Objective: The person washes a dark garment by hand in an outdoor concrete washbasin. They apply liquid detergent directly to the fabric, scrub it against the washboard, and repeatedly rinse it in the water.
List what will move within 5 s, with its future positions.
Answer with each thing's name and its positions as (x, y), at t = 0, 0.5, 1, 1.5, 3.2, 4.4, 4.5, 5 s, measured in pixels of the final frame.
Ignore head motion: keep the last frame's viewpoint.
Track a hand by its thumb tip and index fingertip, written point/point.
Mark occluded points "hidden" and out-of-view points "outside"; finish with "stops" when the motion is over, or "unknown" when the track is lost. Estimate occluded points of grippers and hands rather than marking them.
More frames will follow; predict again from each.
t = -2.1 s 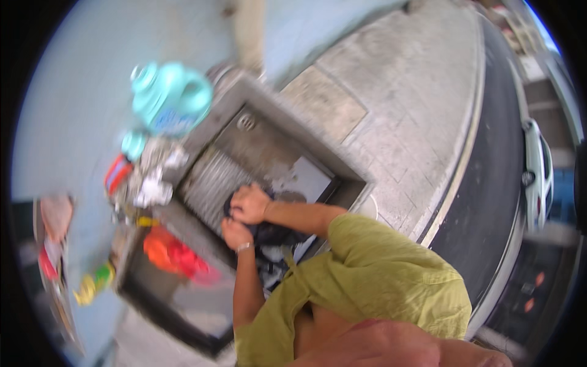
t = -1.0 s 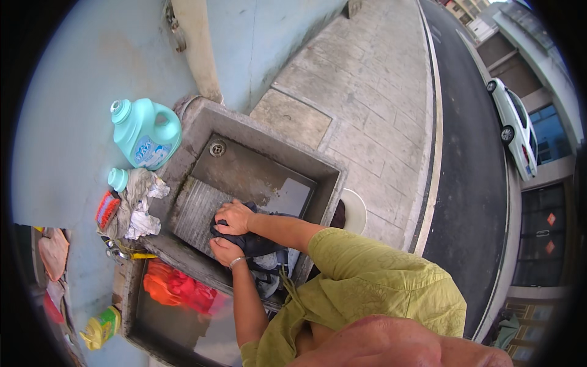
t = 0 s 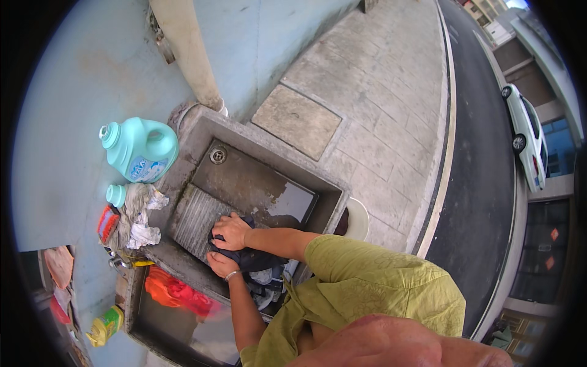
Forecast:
dark navy garment: (251, 258) (252, 257) (252, 257) (251, 258) (235, 240) stops
right hand: (217, 243)/(220, 238) (216, 243)/(219, 237) (217, 242)/(220, 236) (216, 242)/(219, 237) (269, 266)/(240, 257) (277, 272)/(253, 263) (277, 272)/(260, 265) outside

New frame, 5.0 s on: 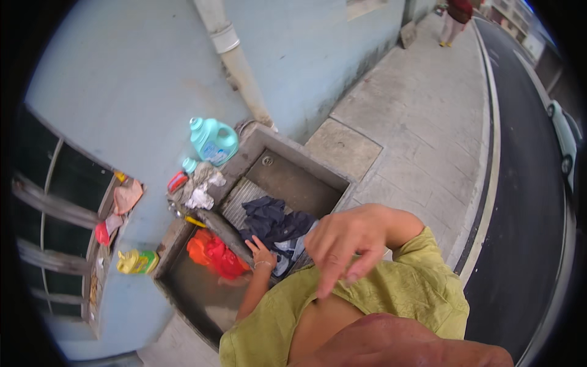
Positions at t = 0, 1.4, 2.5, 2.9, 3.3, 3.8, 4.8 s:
left hand: (271, 257)/(249, 239) (291, 280)/(273, 262) (294, 280)/(274, 262) (294, 281)/(273, 261) (293, 280)/(273, 261) (294, 280)/(274, 261) (291, 260)/(277, 245)
right hand: (342, 283)/(320, 291) (295, 309)/(280, 315) (272, 290)/(263, 290) (262, 239)/(265, 237) (294, 245)/(282, 239) (295, 245)/(282, 240) (294, 233)/(278, 224)

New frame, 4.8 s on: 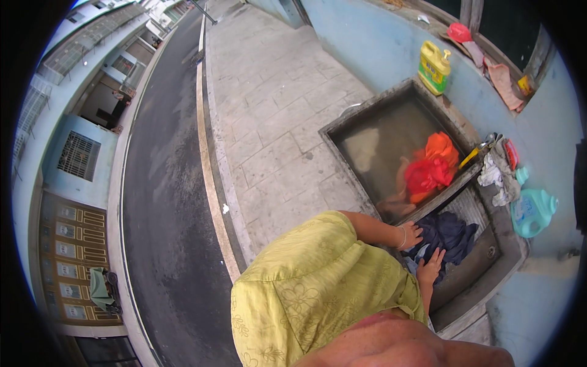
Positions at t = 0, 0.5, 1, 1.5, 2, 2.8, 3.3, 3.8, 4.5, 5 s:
dark navy garment: (444, 238) (444, 238) (446, 239) (443, 240) (469, 247) (485, 232) (469, 234) (480, 231) stops
right hand: (425, 260)/(440, 249) (423, 256)/(440, 247) (423, 256)/(440, 246) (421, 256)/(438, 246) (424, 256)/(436, 249) (478, 240)/(476, 237) (463, 221)/(465, 228) (460, 226)/(462, 230) (465, 224)/(462, 228) (441, 241)/(445, 242)

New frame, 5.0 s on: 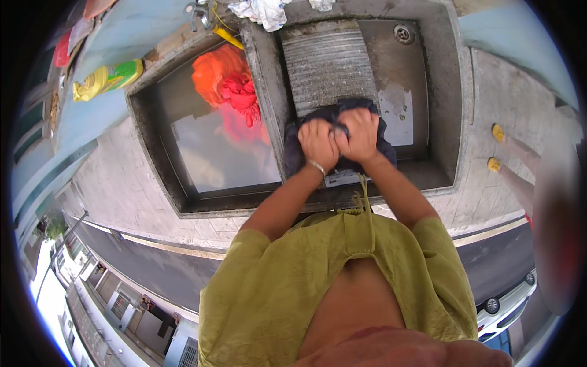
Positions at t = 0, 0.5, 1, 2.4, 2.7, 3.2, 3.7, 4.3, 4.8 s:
left hand: (332, 131)/(330, 127) (328, 128)/(330, 120) (330, 112)/(331, 114) (330, 112)/(328, 108) (328, 114)/(326, 108) stops
right hand: (336, 130)/(342, 121) (337, 141)/(340, 126) (337, 116)/(341, 113) stops

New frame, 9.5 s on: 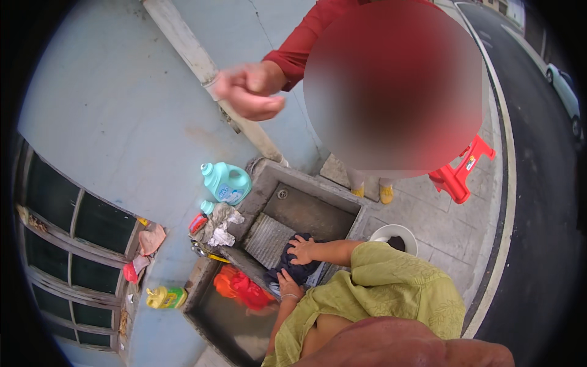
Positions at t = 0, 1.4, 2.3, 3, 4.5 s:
dark navy garment: (295, 266) (297, 268) (296, 263) (245, 231) (242, 281)
left hand: (303, 286)/(280, 270) (298, 284)/(283, 270) (313, 283)/(289, 283) (281, 256)/(254, 255) (200, 301)/(200, 281)
right hand: (293, 263)/(289, 253) (295, 266)/(290, 253) (299, 244)/(296, 240) (222, 206)/(200, 212) (275, 231)/(258, 241)

